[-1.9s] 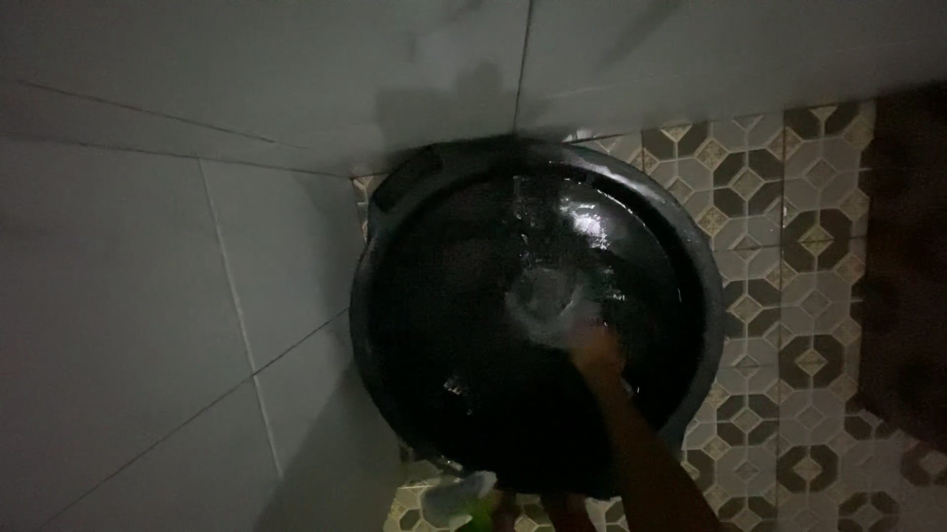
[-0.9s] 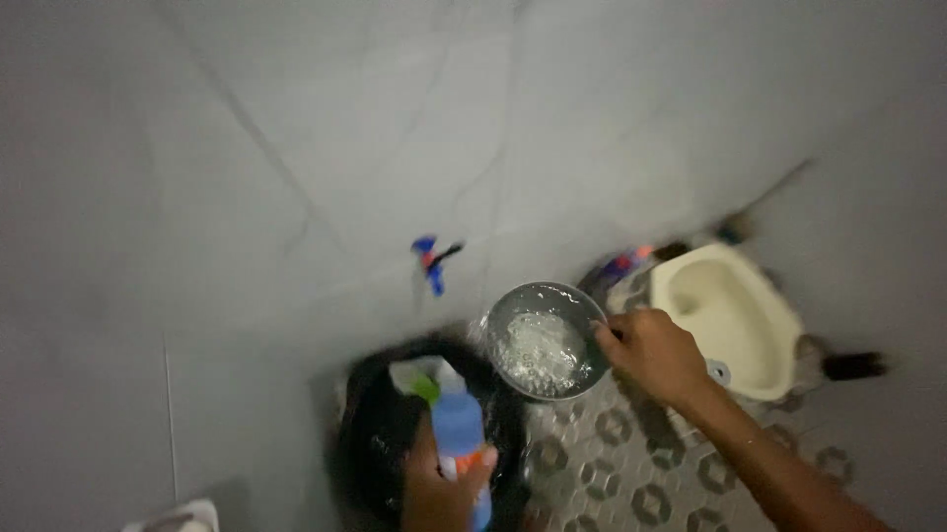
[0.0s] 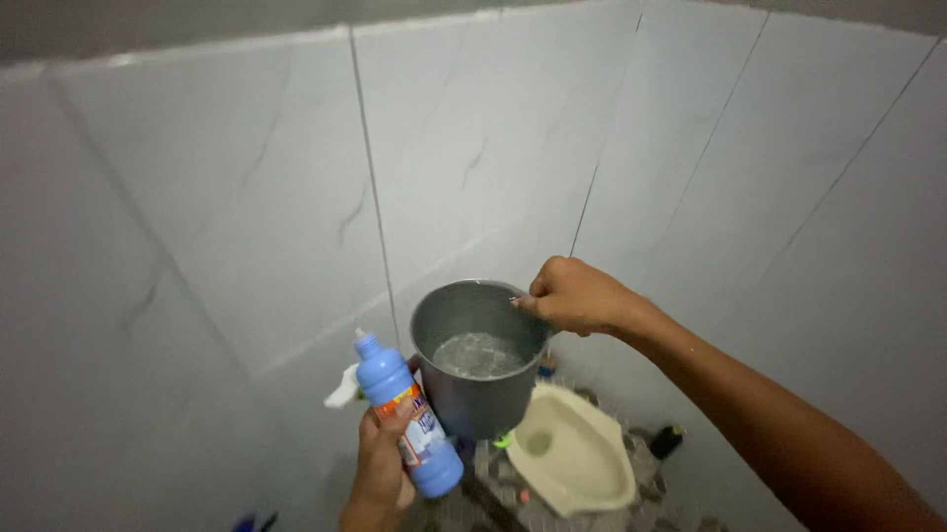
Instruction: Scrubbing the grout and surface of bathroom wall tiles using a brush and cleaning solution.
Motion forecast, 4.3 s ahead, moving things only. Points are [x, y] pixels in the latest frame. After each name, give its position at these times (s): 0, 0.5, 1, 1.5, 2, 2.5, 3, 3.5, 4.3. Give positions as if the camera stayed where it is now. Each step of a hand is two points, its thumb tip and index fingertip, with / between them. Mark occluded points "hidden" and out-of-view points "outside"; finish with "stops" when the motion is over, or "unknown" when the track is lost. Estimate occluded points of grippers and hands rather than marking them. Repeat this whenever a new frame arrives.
gray plastic water dipper: [476, 355] [540, 242] [592, 169] [610, 102] [719, 19] outside outside outside outside
blue cleaner bottle: [407, 415] [471, 310] [501, 259] [549, 235] [552, 195] [534, 196] [512, 199] [565, 157] [577, 200]
green scrub brush with white bristles: [352, 389] [405, 299] [439, 256] [463, 201] [547, 126] [537, 133] [496, 122] [549, 83] [558, 143]
left hand: [409, 396]/[413, 386] [472, 287]/[470, 261] [502, 229]/[491, 215] [578, 224]/[545, 212] [535, 228]/[520, 201] [508, 228]/[499, 221] [515, 239]/[507, 191] [579, 193]/[565, 119] [584, 228]/[567, 169]
right hand: [517, 302]/[542, 323] [562, 168]/[567, 176] [591, 124]/[620, 170] outside/[642, 37] outside outside outside outside outside

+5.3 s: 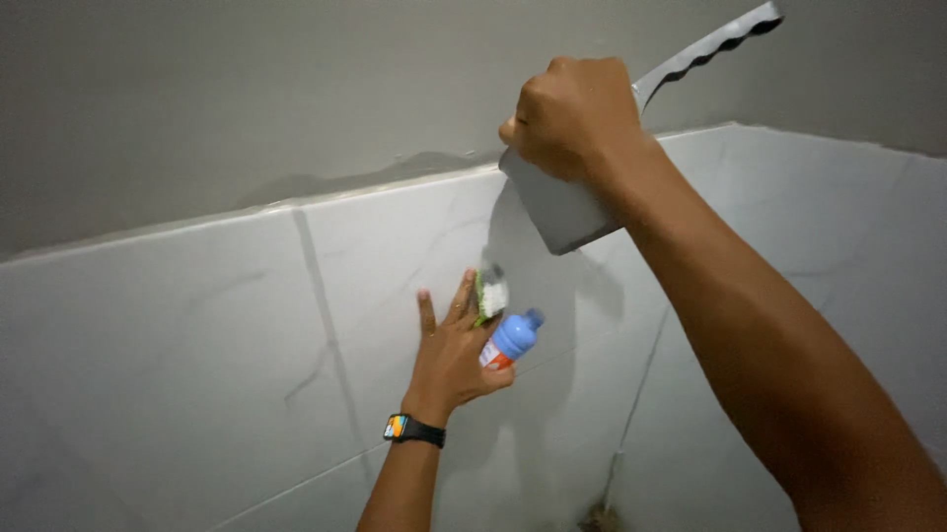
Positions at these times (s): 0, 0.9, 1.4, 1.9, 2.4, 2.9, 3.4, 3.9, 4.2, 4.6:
gray plastic water dipper: [562, 202] [692, 145] [641, 184] [584, 167] [534, 116] [602, 96] [733, 145] [630, 353] [612, 416] [626, 416]
blue cleaner bottle: [505, 344] [410, 388] [513, 328] [544, 319] [531, 319] [521, 324] [489, 342] [507, 361] [544, 472] [579, 507]
green scrub brush with white bristles: [488, 297] [379, 339] [493, 283] [510, 279] [496, 286] [489, 294] [450, 309] [462, 324] [502, 443] outside
left hand: [506, 371]/[509, 317] [431, 408]/[407, 342] [519, 351]/[509, 295] [563, 336]/[538, 288] [551, 339]/[524, 300] [535, 348]/[510, 299] [509, 366]/[482, 310] [527, 374]/[493, 322] [557, 468]/[544, 454] [558, 500]/[551, 486]
right hand: [516, 118]/[543, 124] [613, 117]/[616, 121] [585, 131]/[606, 125] [560, 73]/[576, 94] [558, 28]/[555, 51] [632, 36]/[620, 58] [717, 152]/[704, 167] [657, 294]/[673, 321] [614, 389]/[650, 406] [617, 436]/[640, 432]

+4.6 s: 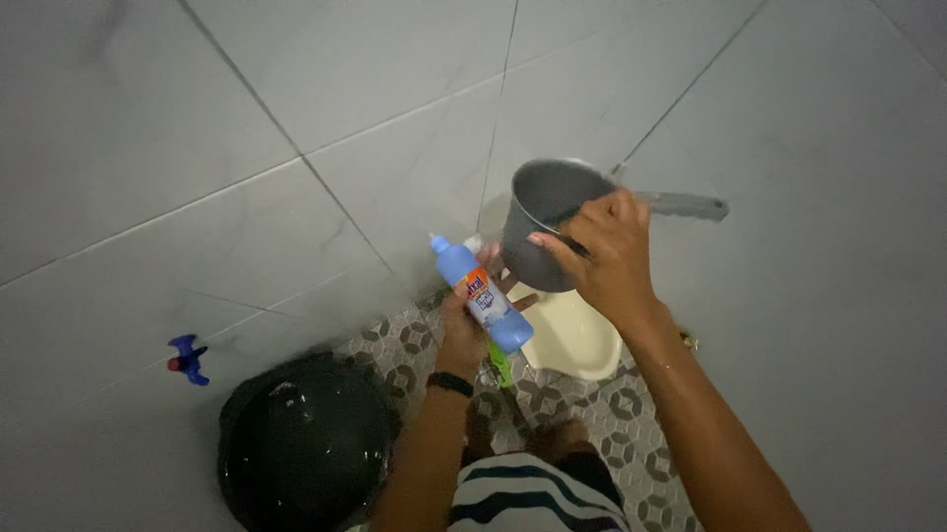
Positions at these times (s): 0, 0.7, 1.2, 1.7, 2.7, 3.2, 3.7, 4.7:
gray plastic water dipper: [550, 222] [482, 311] [398, 418] [354, 459] [357, 478] [337, 500] [350, 456] [428, 225]
blue cleaner bottle: [482, 294] [412, 359] [332, 503] outside outside hidden hidden [380, 309]
green scrub brush with white bristles: [496, 355] [427, 417] outside outside outside hidden hidden [375, 364]
left hand: [459, 291]/[457, 269] [392, 358]/[415, 332] [313, 494]/[338, 460] outside/[291, 525] outside unknown
right hand: [533, 245]/[564, 242] [526, 311]/[544, 331] [435, 431]/[445, 454] [358, 494]/[361, 507] [317, 514]/[326, 517] outside [352, 503]/[355, 491] [471, 290]/[475, 289]

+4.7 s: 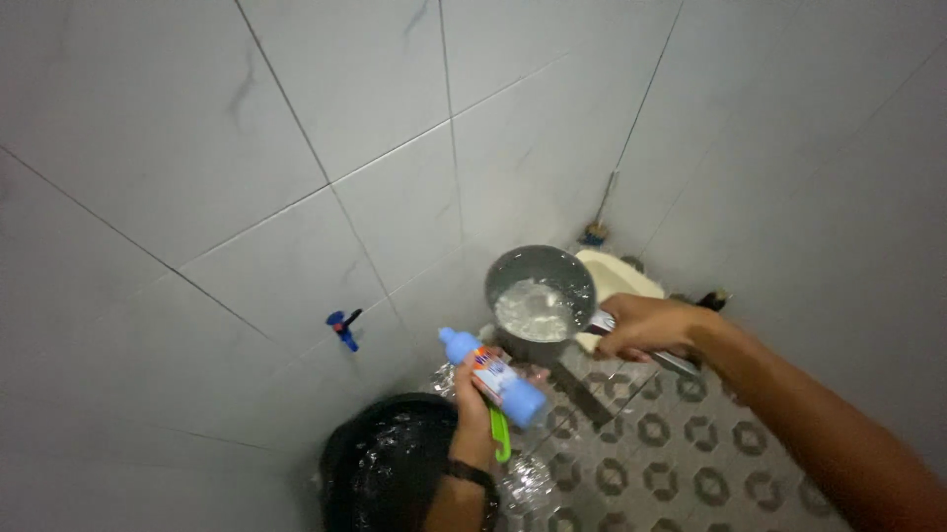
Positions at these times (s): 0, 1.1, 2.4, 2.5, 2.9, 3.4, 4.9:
gray plastic water dipper: [540, 300] [544, 66] outside outside outside outside outside
blue cleaner bottle: [493, 377] [499, 193] [696, 14] [683, 16] outside outside [576, 81]
green scrub brush with white bristles: [500, 432] [549, 178] outside outside outside outside [505, 55]
left hand: [470, 358]/[497, 356] [461, 160]/[500, 160] [730, 40]/outside [697, 56]/outside [640, 10]/outside outside [604, 72]/[560, 28]
right hand: [600, 358]/[595, 352] [660, 68]/[638, 13] outside unknown

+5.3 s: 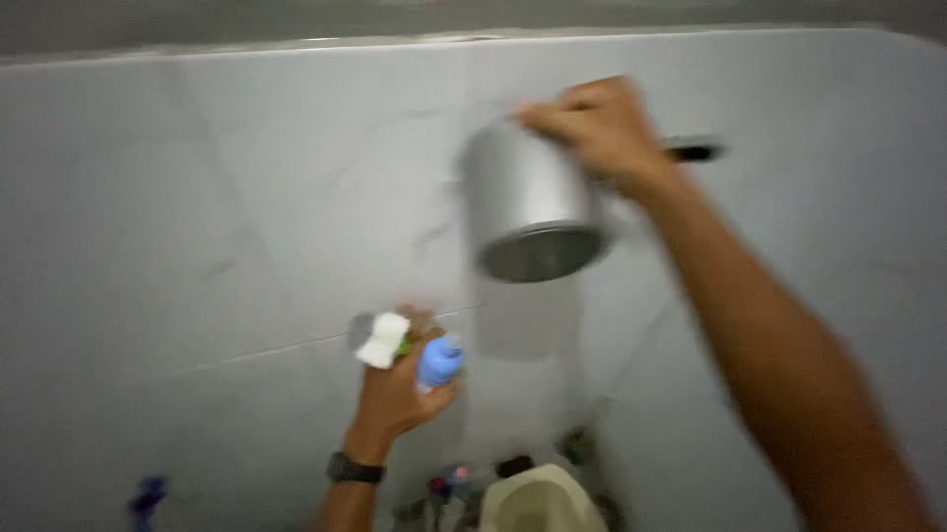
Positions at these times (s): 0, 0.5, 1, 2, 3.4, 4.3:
gray plastic water dipper: [530, 199] [729, 140] [569, 186] [539, 397] outside outside
blue cleaner bottle: [438, 366] [443, 358] [471, 372] [468, 454] outside outside
green scrub brush with white bristles: [385, 340] [404, 329] [435, 342] [431, 413] outside outside
left hand: [456, 378]/[436, 330] [455, 370]/[439, 308] [481, 386]/[464, 322] [472, 447]/[465, 420] outside outside
right hand: [522, 114]/[545, 141] [790, 62]/[794, 71] [609, 101]/[603, 110] [570, 430]/[569, 388] outside outside

